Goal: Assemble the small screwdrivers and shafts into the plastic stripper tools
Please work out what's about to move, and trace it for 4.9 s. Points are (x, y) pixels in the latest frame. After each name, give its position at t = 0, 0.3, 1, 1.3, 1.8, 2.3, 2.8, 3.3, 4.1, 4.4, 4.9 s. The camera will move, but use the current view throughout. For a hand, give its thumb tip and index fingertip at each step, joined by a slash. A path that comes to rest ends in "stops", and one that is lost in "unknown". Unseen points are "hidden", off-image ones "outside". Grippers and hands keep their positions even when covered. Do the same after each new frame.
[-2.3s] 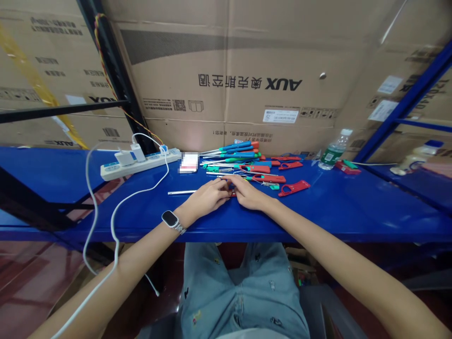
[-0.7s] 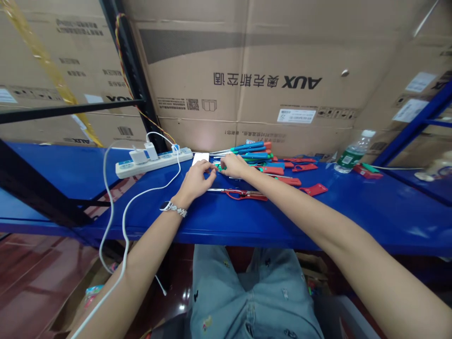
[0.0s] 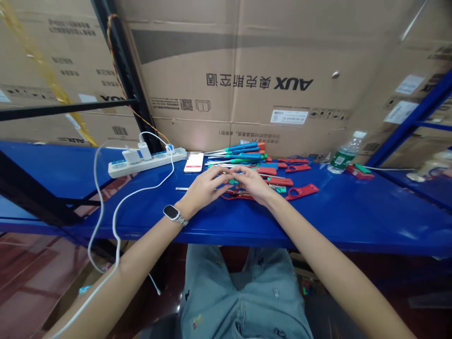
green plastic trigger piece: (232, 181) (232, 184) (225, 189) (228, 192) stops
left hand: (232, 185)/(236, 180) (231, 187)/(235, 177) (228, 193)/(229, 189) (230, 196)/(230, 193) (231, 197)/(229, 193) (225, 193)/(232, 191) (226, 191)/(225, 192) (227, 191)/(226, 192) (223, 200)/(224, 201) (225, 199)/(224, 202) (227, 200)/(224, 202)
right hand: (228, 174)/(230, 174) (228, 177)/(229, 177) (237, 191)/(237, 191) (238, 191)/(236, 192) (238, 191)/(236, 192) (238, 191)/(236, 192) (238, 191)/(236, 192) (237, 191)/(235, 192) (228, 193)/(229, 192) (227, 194)/(229, 194) (231, 194)/(231, 196)

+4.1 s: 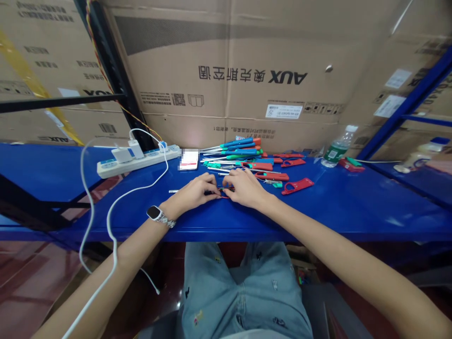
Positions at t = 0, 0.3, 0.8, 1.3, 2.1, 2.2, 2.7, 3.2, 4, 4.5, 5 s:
red plastic handle cover: (298, 186) (298, 186) (298, 186) (298, 186) (298, 186) (298, 186) (298, 186) (298, 186) (294, 184) (263, 180) (237, 186)
left hand: (220, 196)/(221, 198) (222, 196)/(221, 199) (224, 197)/(221, 199) (225, 198)/(225, 190) (219, 189)/(221, 192) (218, 189)/(221, 192) (227, 198)/(229, 191) (238, 190)/(236, 181) (287, 184)/(288, 185) (256, 187)/(262, 177) (228, 194)/(227, 184)
right hand: (224, 189)/(225, 189) (224, 190)/(226, 191) (228, 190)/(227, 193) (229, 194)/(226, 191) (229, 194)/(226, 191) (229, 194)/(226, 191) (229, 193)/(226, 189) (269, 185)/(257, 184) (299, 188)/(290, 182) (263, 183)/(255, 176) (238, 192)/(235, 185)

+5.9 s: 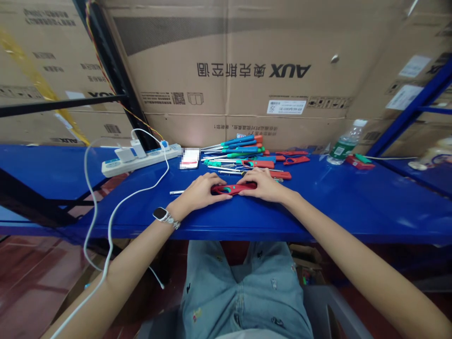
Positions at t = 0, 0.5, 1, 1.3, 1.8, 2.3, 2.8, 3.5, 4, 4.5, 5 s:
red tool body with long metal shaft: (222, 189) (224, 189) (224, 189) (224, 189) (224, 189) (224, 190) (224, 190) (223, 190) (226, 175) (234, 172) (230, 174)
green plastic trigger piece: (227, 189) (229, 190) (229, 189) (231, 189) (230, 190) (230, 190) (230, 191) (228, 193) (232, 181) (235, 173) hidden
red plastic handle cover: (237, 188) (240, 188) (240, 189) (241, 189) (241, 189) (240, 190) (239, 192) (234, 193) (240, 181) (238, 186) (209, 180)
left hand: (231, 198)/(227, 188) (233, 197)/(228, 189) (233, 196)/(231, 189) (234, 195)/(232, 188) (234, 196)/(228, 188) (233, 197)/(230, 187) (232, 197)/(229, 189) (231, 200)/(228, 183) (210, 164)/(202, 179) (236, 146)/(236, 159) (243, 172)/(239, 174)
right hand: (239, 193)/(236, 187) (240, 192)/(238, 187) (241, 193)/(238, 188) (241, 192)/(239, 188) (242, 193)/(240, 189) (245, 193)/(246, 193) (250, 198)/(248, 195) (227, 187)/(237, 189) (234, 175)/(244, 191) (235, 169)/(234, 190) (274, 183)/(271, 180)

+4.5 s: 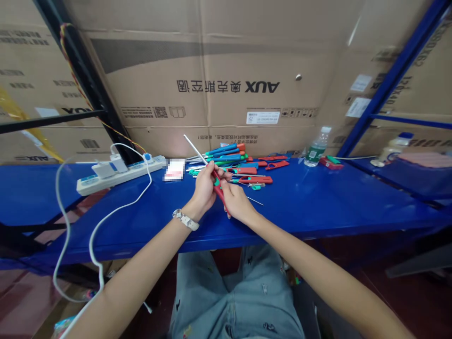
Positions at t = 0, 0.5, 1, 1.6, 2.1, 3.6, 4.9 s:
red tool body with long metal shaft: (216, 182) (213, 183) (205, 189) (206, 191) (205, 193) (213, 191) (221, 185)
red plastic handle cover: (221, 195) (193, 191) (185, 197) (186, 198) (186, 197) (195, 197) (210, 192)
small green plastic collar: (256, 186) (259, 185) (251, 179) (254, 177) (250, 185) (223, 188) (232, 177)
left hand: (217, 156)/(217, 169) (227, 181)/(223, 183) (221, 187)/(216, 189) (222, 190)/(216, 193) (225, 192)/(219, 193) (222, 191)/(226, 171) (210, 196)/(209, 196)
right hand: (217, 179)/(218, 199) (256, 189)/(254, 186) (250, 183)/(250, 182) (256, 173)/(253, 174) (249, 182)/(250, 185) (222, 187)/(229, 188) (225, 174)/(229, 180)

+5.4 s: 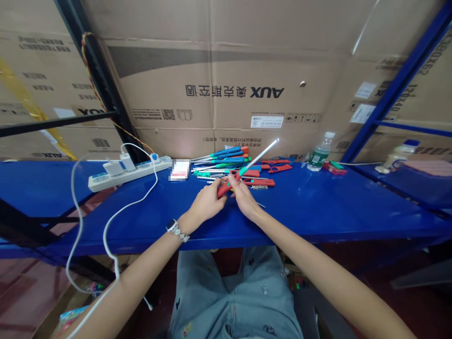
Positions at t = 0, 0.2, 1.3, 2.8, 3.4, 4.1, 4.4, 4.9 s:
red tool body with long metal shaft: (232, 182) (233, 177) (208, 200) (202, 203) stops
green plastic trigger piece: (229, 186) (226, 188) (213, 200) (205, 199) hidden hidden hidden hidden
red plastic handle cover: (223, 189) (229, 192) (223, 198) (218, 199) stops
small green plastic collar: (243, 171) (239, 157) hidden hidden hidden hidden hidden hidden
left hand: (224, 196)/(227, 188) (230, 204)/(233, 184) (215, 205)/(216, 198) (204, 183)/(207, 188) (213, 193)/(210, 189) (213, 192)/(211, 194) stops
right hand: (226, 176)/(223, 184) (223, 175)/(226, 178) (231, 196)/(221, 188) (218, 166)/(224, 170) (225, 163)/(230, 168) (222, 164)/(228, 169) (222, 165)/(228, 169) (218, 165)/(225, 167)

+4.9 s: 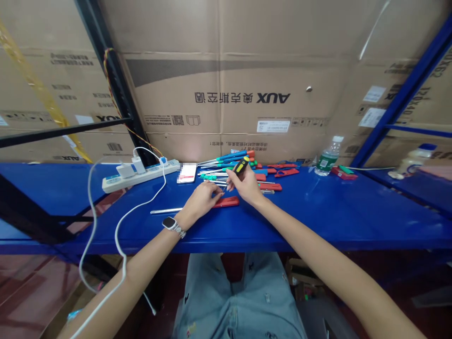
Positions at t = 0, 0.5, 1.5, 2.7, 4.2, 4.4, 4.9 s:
black and yellow screwdriver: (239, 169) (253, 160) (253, 165) stops
left hand: (222, 192)/(222, 196) (239, 200)/(233, 188) (239, 197)/(231, 195) (239, 202)/(233, 195) (231, 191)/(231, 196) stops
right hand: (226, 167)/(232, 169) (242, 155)/(249, 161) (244, 162)/(248, 166) (246, 160)/(251, 165) (239, 163)/(245, 167) (241, 161)/(247, 166) (242, 161)/(249, 166)

